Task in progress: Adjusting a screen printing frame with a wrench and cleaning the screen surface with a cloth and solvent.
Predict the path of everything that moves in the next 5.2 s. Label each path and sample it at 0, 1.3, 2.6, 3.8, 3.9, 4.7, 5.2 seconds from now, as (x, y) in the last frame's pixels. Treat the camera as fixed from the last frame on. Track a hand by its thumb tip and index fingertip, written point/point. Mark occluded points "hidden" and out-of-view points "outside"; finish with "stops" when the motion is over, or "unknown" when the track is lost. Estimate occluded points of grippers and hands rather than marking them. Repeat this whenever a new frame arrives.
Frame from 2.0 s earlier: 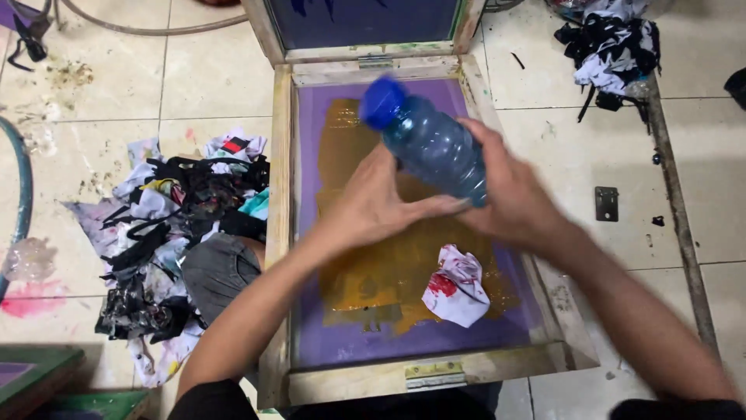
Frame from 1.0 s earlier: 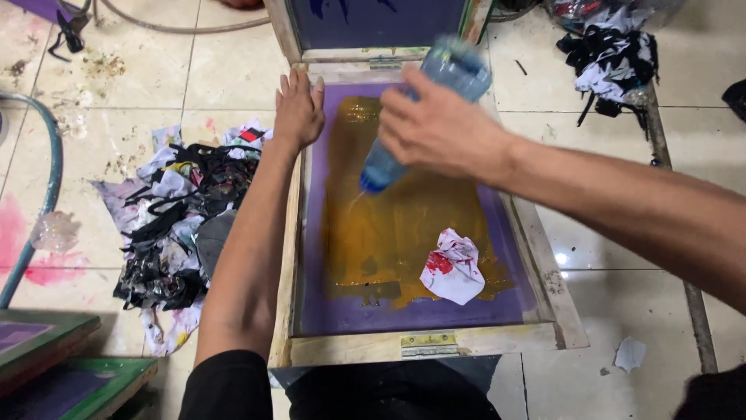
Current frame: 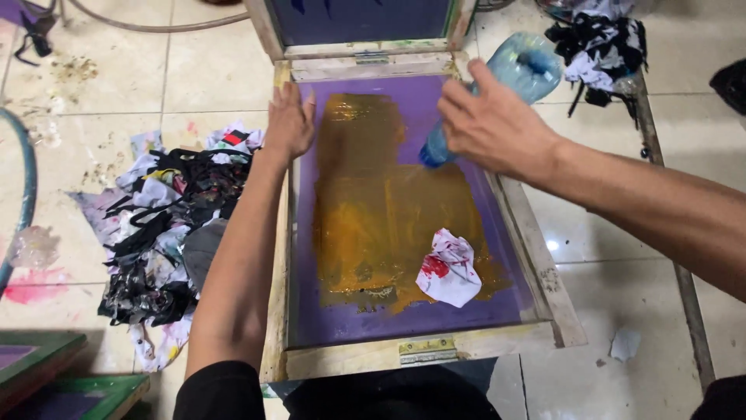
clear blue plastic bottle with blue cap: (492, 99) (231, 96) (235, 81) stops
white cloth with red stains: (449, 268) (449, 268) (450, 274) (400, 277) (448, 237) (468, 236) (450, 242)
wooden screen printing frame with purple mesh and ochre ink: (402, 210) (402, 210) (402, 210) (402, 210) (407, 200) (399, 183) (392, 164)
left hand: (312, 96)/(293, 81) (422, 159)/(419, 120) (299, 153)/(280, 127) (293, 152)/(270, 145) (294, 150)/(272, 154) (287, 146)/(267, 141) (279, 129)/(269, 114)
right hand: (485, 145)/(461, 128) (233, 111)/(240, 81) (456, 297)/(437, 289) (417, 279)/(406, 272) (447, 238)/(441, 236) (482, 260)/(475, 231) (464, 266)/(457, 229)

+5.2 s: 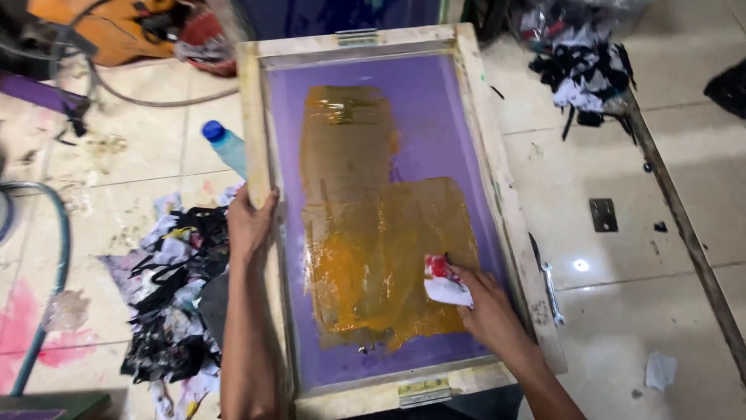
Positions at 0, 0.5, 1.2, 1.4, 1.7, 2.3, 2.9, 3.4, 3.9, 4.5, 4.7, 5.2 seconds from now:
white cloth with red stains: (446, 281) (480, 257) (460, 239) (459, 243) (453, 246) (446, 242) (433, 275) (393, 257) (385, 296) (352, 266) (374, 208) (346, 222)
wooden screen printing frame with purple mesh and ochre ink: (382, 210) (382, 222) (399, 222) (401, 227) (401, 227) (397, 231) stops
left hand: (274, 190)/(266, 177) (283, 222)/(258, 204) (360, 126)/(340, 92) (364, 116)/(349, 80) (312, 138)/(288, 115) (291, 192)/(270, 174) (291, 200)/(277, 179) (293, 196)/(274, 175) (292, 203)/(271, 179) (291, 202)/(269, 178) (292, 199)/(272, 177) (286, 197)/(273, 179)
right hand: (466, 304)/(454, 266) (484, 273)/(478, 245) (460, 251)/(455, 225) (467, 260)/(456, 227) (451, 253)/(447, 239) (448, 271)/(448, 246) (440, 297)/(425, 260) (413, 277)/(403, 254) (400, 292)/(383, 280) (398, 229)/(390, 204) (383, 240)/(378, 218) (360, 245)/(347, 218)

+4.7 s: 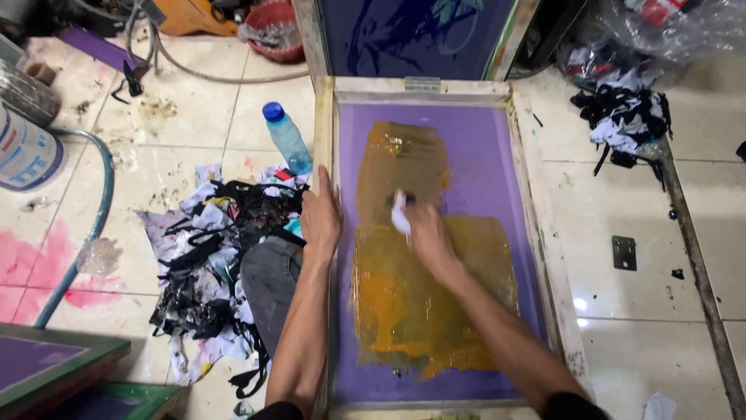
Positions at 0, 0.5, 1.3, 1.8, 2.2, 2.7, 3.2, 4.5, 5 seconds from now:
white cloth with red stains: (401, 212) (375, 221) (360, 300) (350, 272) (469, 231) (474, 324) (402, 367) (367, 271) (356, 328)
right hand: (407, 245)/(405, 223) (387, 246)/(380, 218) (381, 327)/(361, 291) (373, 290)/(353, 277) (459, 221)/(454, 234) (488, 350)/(468, 318) (424, 367)/(398, 360) (356, 283)/(365, 291) (377, 323)/(351, 316)

